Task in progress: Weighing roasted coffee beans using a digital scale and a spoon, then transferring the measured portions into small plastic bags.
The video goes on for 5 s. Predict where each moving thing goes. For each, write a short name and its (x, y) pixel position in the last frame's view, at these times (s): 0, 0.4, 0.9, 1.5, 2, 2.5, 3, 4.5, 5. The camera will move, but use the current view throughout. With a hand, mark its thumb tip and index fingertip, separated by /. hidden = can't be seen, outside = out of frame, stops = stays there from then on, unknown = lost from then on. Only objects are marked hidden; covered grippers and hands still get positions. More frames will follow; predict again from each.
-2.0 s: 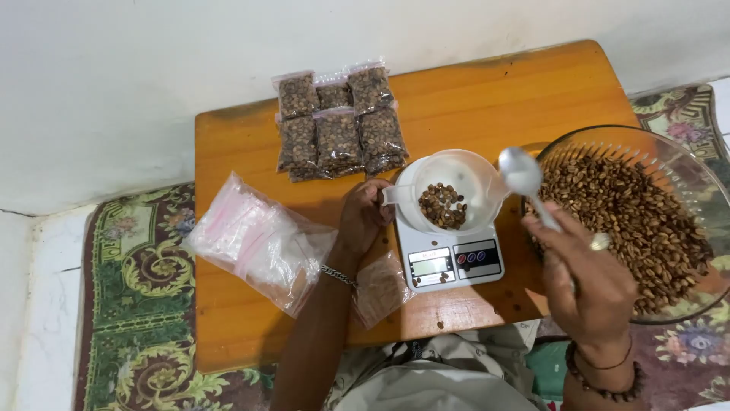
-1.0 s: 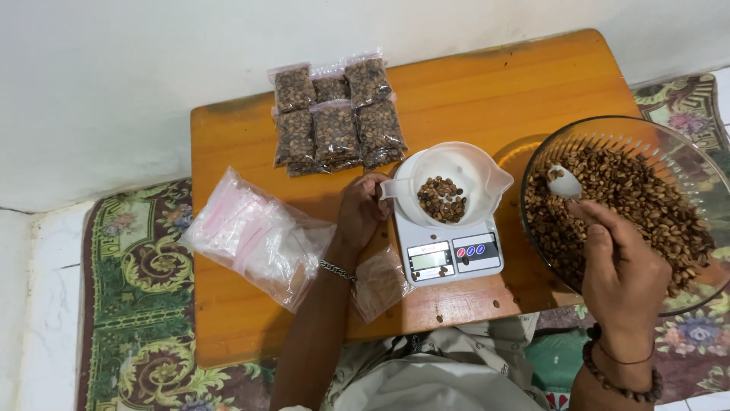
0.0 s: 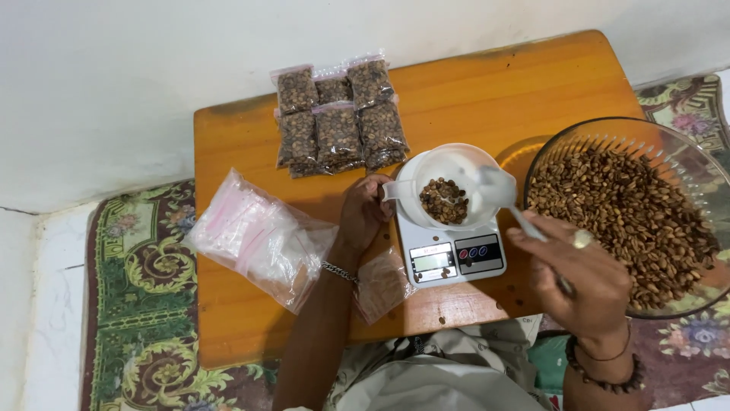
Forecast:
metal spoon: (516, 213) (583, 203) (571, 203) (575, 200) (568, 199) (509, 213) (582, 209) (566, 211) (580, 206)
right hand: (548, 252)/(523, 236) (582, 226)/(580, 207) (578, 232)/(575, 205) (587, 233)/(581, 206) (603, 250)/(578, 221) (530, 263)/(507, 245) (592, 234)/(576, 217) (592, 234)/(575, 217) (616, 233)/(602, 216)

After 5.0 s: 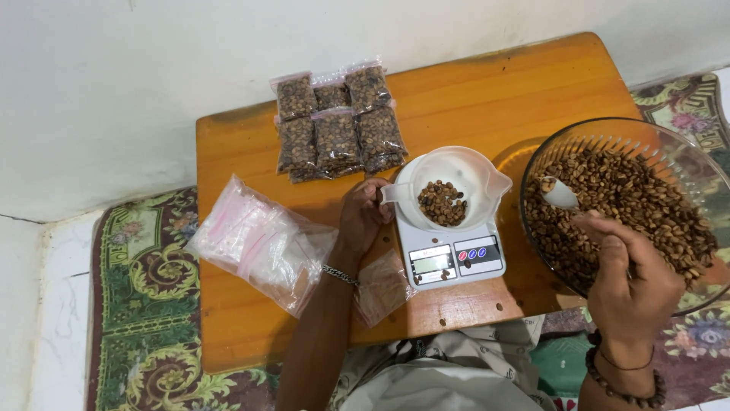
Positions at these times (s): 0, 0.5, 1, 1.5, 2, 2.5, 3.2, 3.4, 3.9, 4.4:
metal spoon: (575, 207) (534, 200) (540, 201) (563, 202) (579, 194) (580, 189) (562, 188) (597, 190) (576, 201) (597, 203)
right hand: (611, 233)/(597, 217) (575, 240)/(545, 228) (581, 248)/(548, 229) (575, 225)/(554, 209) (609, 218)/(591, 201) (617, 226)/(594, 206) (583, 220)/(560, 203) (606, 211)/(595, 198) (584, 227)/(562, 213) (614, 218)/(627, 214)

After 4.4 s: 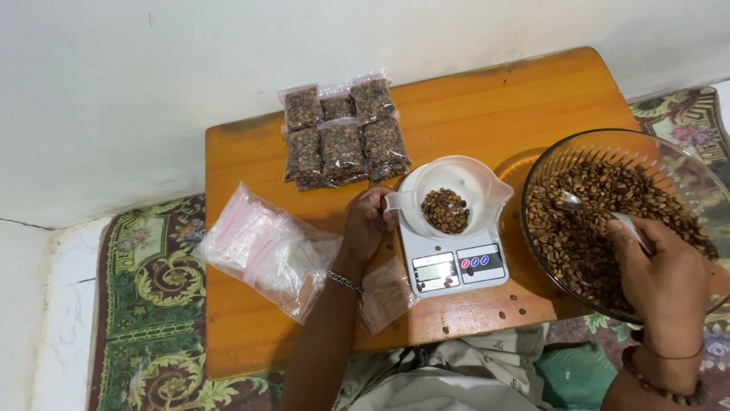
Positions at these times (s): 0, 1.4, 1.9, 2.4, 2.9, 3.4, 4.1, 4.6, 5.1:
metal spoon: (598, 211) (594, 217) (594, 216) (567, 204) (517, 202) (597, 192) (580, 217) (594, 208) (533, 199)
right hand: (615, 226)/(627, 222) (612, 230)/(617, 227) (619, 230)/(622, 228) (599, 218)/(595, 211) (535, 228)/(538, 209) (615, 210)/(627, 200) (605, 230)/(606, 224) (620, 222)/(624, 218) (562, 215)/(561, 202)

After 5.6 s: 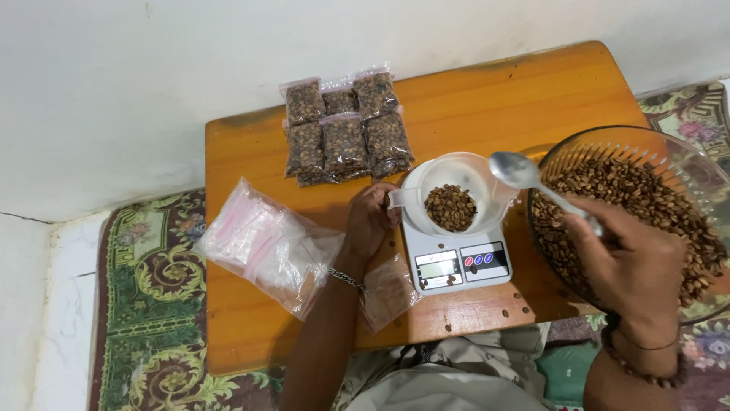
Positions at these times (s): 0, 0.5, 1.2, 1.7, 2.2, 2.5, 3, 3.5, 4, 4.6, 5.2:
metal spoon: (549, 193) (601, 211) (593, 212) (590, 216) (612, 208) (585, 192) (519, 200) (623, 188) (589, 221) (604, 213) (577, 199)
right hand: (570, 221)/(573, 200) (610, 222)/(618, 219) (613, 223)/(620, 219) (618, 223)/(618, 220) (642, 227)/(645, 210) (627, 203)/(622, 197) (536, 227)/(537, 206) (645, 206)/(652, 200) (606, 227)/(614, 229) (622, 221)/(633, 222) (604, 214)/(609, 206)

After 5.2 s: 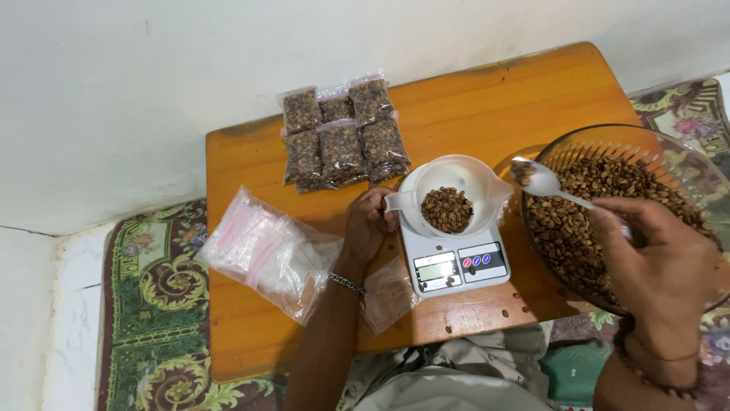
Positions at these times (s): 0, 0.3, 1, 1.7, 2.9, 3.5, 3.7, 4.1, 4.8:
metal spoon: (568, 196) (519, 201) (613, 211) (595, 215) (499, 203) (528, 197) (560, 199) (605, 212) (581, 231)
left hand: (379, 196)/(394, 196) (379, 196)/(394, 199) (380, 196)/(395, 198) (380, 199)/(395, 198) (380, 196)/(395, 199) (379, 197)/(393, 196) (378, 196)/(392, 198) (365, 187)/(379, 182) (398, 325)/(391, 284)
right hand: (595, 211)/(600, 202) (538, 223)/(541, 206) (633, 223)/(639, 215) (624, 223)/(626, 219) (536, 210)/(529, 207) (567, 210)/(562, 201) (601, 214)/(599, 204) (622, 223)/(634, 219) (598, 240)/(609, 239)

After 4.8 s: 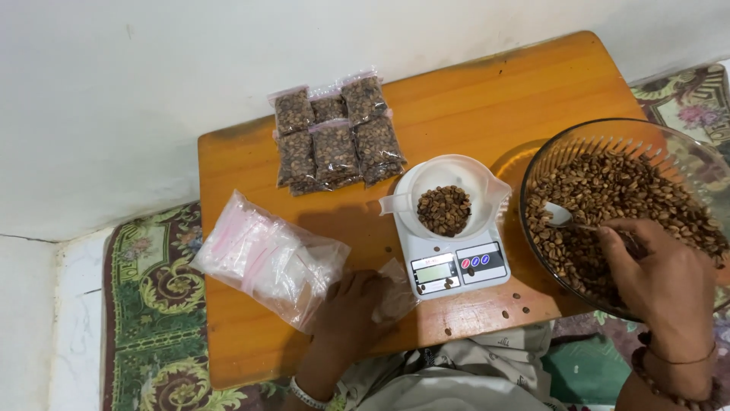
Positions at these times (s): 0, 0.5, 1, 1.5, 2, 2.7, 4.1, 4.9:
small empty clear zip bag: (391, 295) (392, 309) (422, 190) (445, 162) (420, 214) (418, 213) (428, 213) (373, 213)
left hand: (397, 325)/(390, 284) (394, 308)/(384, 316) (399, 195)/(390, 247) (428, 166)/(429, 207) (432, 207)/(417, 154) (375, 186)/(375, 178) (386, 189)/(388, 186) (345, 201)/(347, 196)
right hand: (600, 235)/(612, 233) (600, 233)/(618, 219) (454, 292)/(470, 229) (425, 253)/(449, 204) (432, 210)/(434, 204) (426, 181)/(415, 174) (420, 196)/(407, 168) (401, 161)/(394, 142)

